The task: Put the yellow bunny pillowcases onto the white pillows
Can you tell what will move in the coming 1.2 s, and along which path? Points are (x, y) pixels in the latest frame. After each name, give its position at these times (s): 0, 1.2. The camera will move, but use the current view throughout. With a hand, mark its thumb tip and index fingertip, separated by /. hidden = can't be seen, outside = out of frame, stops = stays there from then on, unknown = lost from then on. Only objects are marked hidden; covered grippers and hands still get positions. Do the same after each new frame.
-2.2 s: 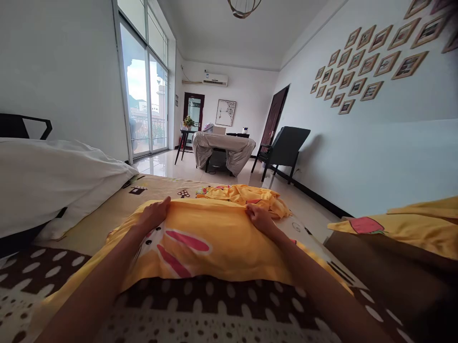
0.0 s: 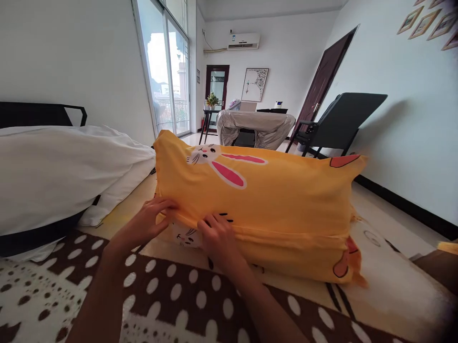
left hand: (171, 217)/(179, 211) (173, 219)/(165, 224)
right hand: (208, 227)/(201, 232) (194, 231)/(186, 226)

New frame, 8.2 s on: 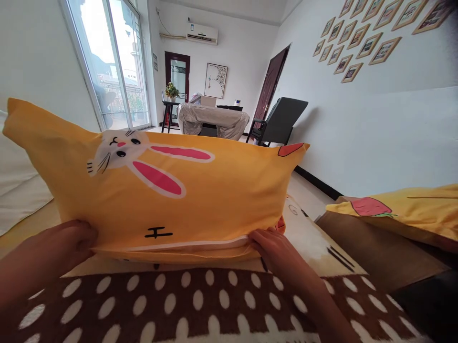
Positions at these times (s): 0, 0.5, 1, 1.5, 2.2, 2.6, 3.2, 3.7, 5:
pillow in yellow bunny pillowcase: (175, 198) (182, 194) (185, 195) (187, 193) (192, 195) stops
right hand: (255, 240)/(254, 247) (264, 247)/(262, 256) (264, 242)/(262, 251) (259, 242)/(258, 250) (250, 245)/(250, 254) (249, 251)/(247, 256) (259, 245)/(253, 247) (254, 247)/(251, 254) (261, 252)/(261, 257)

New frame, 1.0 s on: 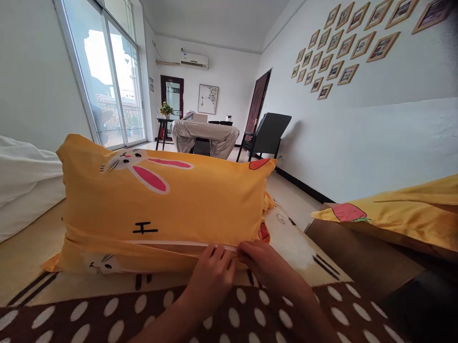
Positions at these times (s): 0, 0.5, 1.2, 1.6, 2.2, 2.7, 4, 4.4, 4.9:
pillow in yellow bunny pillowcase: (168, 210) (171, 208) (176, 209) (176, 210) (175, 210) (175, 211) (178, 212) stops
left hand: (232, 265)/(231, 265) (228, 273)/(230, 267) (227, 259)/(226, 265) (228, 265)/(230, 273) (229, 265)/(228, 282) (225, 263)/(225, 279) (207, 269)/(213, 272) (199, 246)/(197, 258) (180, 241)/(176, 254)
right hand: (243, 254)/(242, 262) (239, 254)/(238, 262) (231, 257)/(230, 266) (230, 263)/(229, 270) (240, 256)/(235, 259) (235, 259)/(233, 267) (243, 264)/(242, 269) (244, 259)/(243, 263) (243, 258)/(242, 263)

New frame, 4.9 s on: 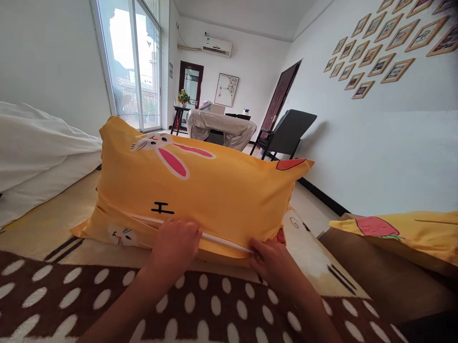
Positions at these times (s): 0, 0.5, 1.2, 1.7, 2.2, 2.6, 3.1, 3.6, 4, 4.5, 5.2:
left hand: (197, 228)/(192, 240) (195, 230)/(191, 240) (193, 231)/(192, 238) (185, 228)/(183, 237) (182, 230)/(179, 240) (181, 225)/(176, 237) (179, 219)/(175, 231) (179, 217)/(174, 229) (163, 220)/(161, 227) (135, 216)/(130, 226) (116, 208)/(116, 214)
right hand: (257, 255)/(255, 259) (257, 255)/(254, 258) (257, 256)/(255, 260) (256, 254)/(254, 258) (242, 248)/(234, 241) (196, 223)/(193, 228) (189, 220)/(188, 227) (190, 220)/(189, 224) (188, 230)/(188, 234) (184, 234)/(185, 238) (186, 235)/(186, 239)

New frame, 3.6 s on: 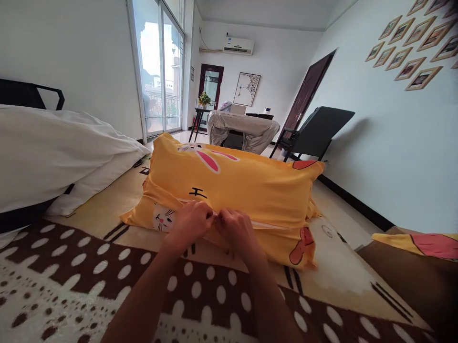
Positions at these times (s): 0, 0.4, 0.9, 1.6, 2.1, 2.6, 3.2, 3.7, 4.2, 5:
left hand: (214, 214)/(209, 224) (200, 215)/(198, 221) (176, 209)/(172, 218) (159, 201)/(158, 206) (154, 201)/(156, 205) (156, 203)/(156, 204) (158, 203)/(157, 204) unknown
right hand: (221, 217)/(221, 222) (221, 227)/(221, 230) (218, 230)/(218, 234) stops

